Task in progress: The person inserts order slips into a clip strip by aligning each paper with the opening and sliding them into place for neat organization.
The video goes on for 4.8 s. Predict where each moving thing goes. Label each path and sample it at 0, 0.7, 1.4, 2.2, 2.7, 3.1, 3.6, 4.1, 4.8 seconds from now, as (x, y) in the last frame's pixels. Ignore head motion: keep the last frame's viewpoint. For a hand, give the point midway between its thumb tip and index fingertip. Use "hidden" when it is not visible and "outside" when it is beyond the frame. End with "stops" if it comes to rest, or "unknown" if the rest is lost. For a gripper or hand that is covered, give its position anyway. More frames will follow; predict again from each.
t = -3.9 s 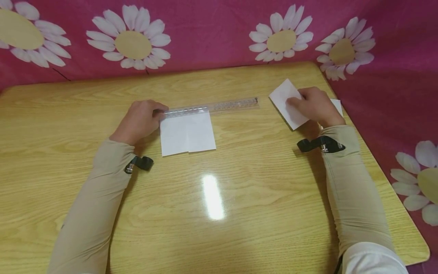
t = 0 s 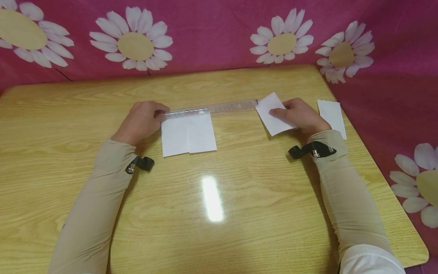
white paper order slip: (274, 114) (274, 116) (271, 117) (269, 118) (265, 119) stops
right hand: (271, 115) (270, 117) (266, 117) (265, 118) stops

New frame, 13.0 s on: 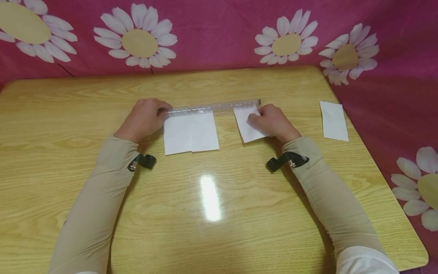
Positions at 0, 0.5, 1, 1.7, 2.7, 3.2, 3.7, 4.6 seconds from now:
white paper order slip: (250, 123) (249, 123) (248, 122) (247, 122) (243, 122) stops
right hand: (255, 123) (255, 122) (254, 122) (252, 122) (249, 122) (249, 120) (246, 122) (245, 122)

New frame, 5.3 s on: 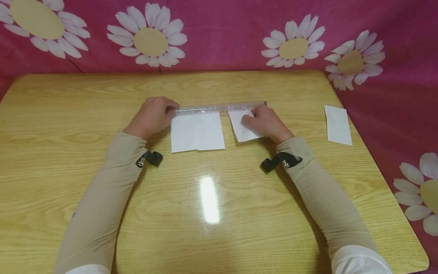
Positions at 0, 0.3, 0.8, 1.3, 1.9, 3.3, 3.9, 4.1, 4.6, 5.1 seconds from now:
white paper order slip: (244, 123) (244, 123) (242, 123) (242, 123) (241, 123) (238, 124) stops

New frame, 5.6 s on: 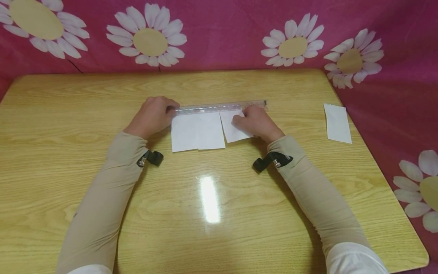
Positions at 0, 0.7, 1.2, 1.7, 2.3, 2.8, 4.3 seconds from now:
right hand: (243, 122) (244, 127) (258, 124) (286, 114) (310, 105) (326, 109) (326, 122)

